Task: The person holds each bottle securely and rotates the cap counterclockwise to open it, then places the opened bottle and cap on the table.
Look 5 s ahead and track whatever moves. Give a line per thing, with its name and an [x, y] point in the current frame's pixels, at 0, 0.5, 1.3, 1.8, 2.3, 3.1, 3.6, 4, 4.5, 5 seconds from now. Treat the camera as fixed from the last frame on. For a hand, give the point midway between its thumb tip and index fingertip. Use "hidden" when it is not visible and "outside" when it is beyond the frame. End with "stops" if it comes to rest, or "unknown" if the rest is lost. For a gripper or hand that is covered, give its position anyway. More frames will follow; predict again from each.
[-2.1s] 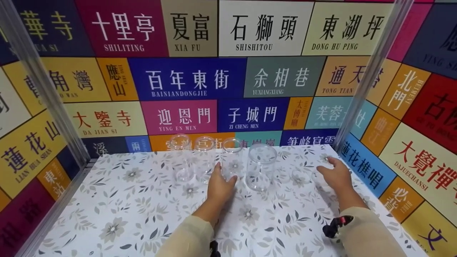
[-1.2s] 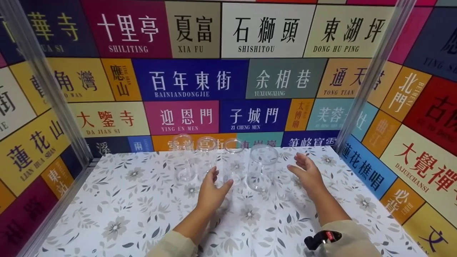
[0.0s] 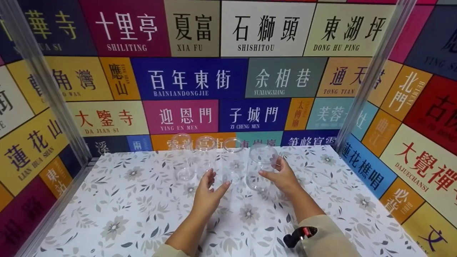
clear plastic jar: [260, 171] [261, 174] [246, 182] [238, 184] [237, 185] [236, 185] [239, 188] [240, 189] [240, 191] [242, 192]
clear round plastic lid: [263, 154] [266, 156] [254, 162] [248, 164] [247, 164] [246, 165] [249, 169] [250, 170] [250, 172] [251, 174]
left hand: [225, 172] [227, 174] [230, 177] [235, 177] [238, 181] [237, 181] [241, 184] [242, 186] [243, 187] [244, 189]
right hand: [272, 160] [272, 163] [260, 170] [255, 172] [253, 173] [258, 168] [260, 166] [260, 167] stops

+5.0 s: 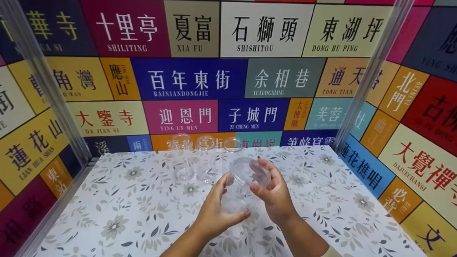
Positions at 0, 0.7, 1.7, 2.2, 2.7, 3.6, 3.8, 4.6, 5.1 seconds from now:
left hand: [244, 188] [246, 189] [246, 193] [249, 196] [244, 190] [242, 187] [242, 187] [244, 188] [246, 191]
right hand: [259, 169] [258, 171] [261, 177] [260, 181] [262, 169] [257, 172] [257, 172] [256, 172] [254, 175]

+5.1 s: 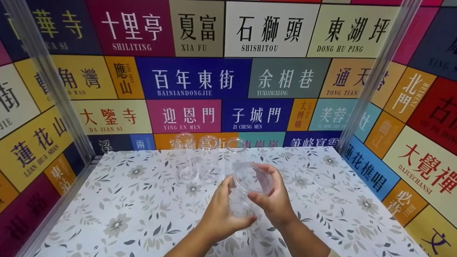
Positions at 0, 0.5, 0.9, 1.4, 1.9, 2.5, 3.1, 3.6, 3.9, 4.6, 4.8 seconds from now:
clear round plastic lid: [253, 179] [254, 183] [258, 179] [262, 172] [261, 176] [258, 173] [259, 174] [263, 176] [264, 178] [252, 165] [253, 167]
right hand: [257, 175] [259, 180] [263, 175] [268, 169] [267, 175] [266, 167] [263, 168] [265, 170] [269, 168] [266, 166] [265, 167]

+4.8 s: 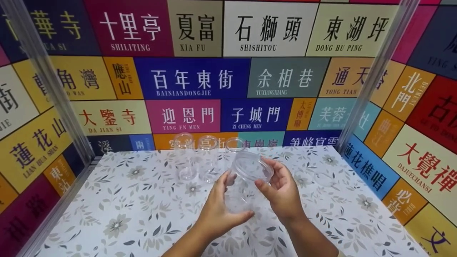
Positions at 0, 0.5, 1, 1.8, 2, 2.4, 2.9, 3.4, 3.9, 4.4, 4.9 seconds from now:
clear plastic jar: [244, 189] [247, 193] [247, 192] [247, 192] [249, 194] [248, 193] [244, 189] [248, 193] [249, 194] [246, 189] [250, 181]
clear round plastic lid: [253, 167] [257, 170] [255, 169] [255, 169] [256, 171] [255, 170] [253, 166] [258, 171] [260, 171] [277, 161] [297, 161]
left hand: [246, 187] [250, 192] [248, 190] [249, 190] [250, 192] [249, 191] [248, 188] [250, 191] [250, 192] [248, 187] [252, 180]
right hand: [264, 167] [270, 165] [273, 161] [270, 165] [273, 163] [275, 160] [267, 165] [265, 165] [270, 165] [287, 159] [304, 158]

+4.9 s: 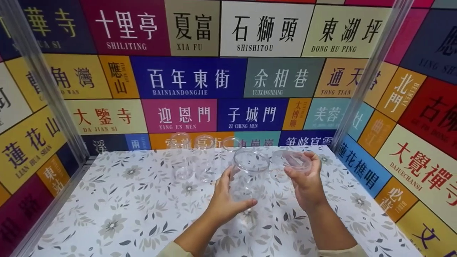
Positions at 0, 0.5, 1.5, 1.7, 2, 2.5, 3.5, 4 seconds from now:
clear plastic jar: [247, 180] [255, 173] [265, 165] stops
clear round plastic lid: [293, 160] [310, 162] [306, 183] [305, 187] [303, 192] stops
left hand: [249, 179] [258, 173] [266, 164] [264, 164] stops
right hand: [300, 157] [316, 156] [311, 179] [309, 183] [306, 186] [302, 187] [304, 185] [303, 171]

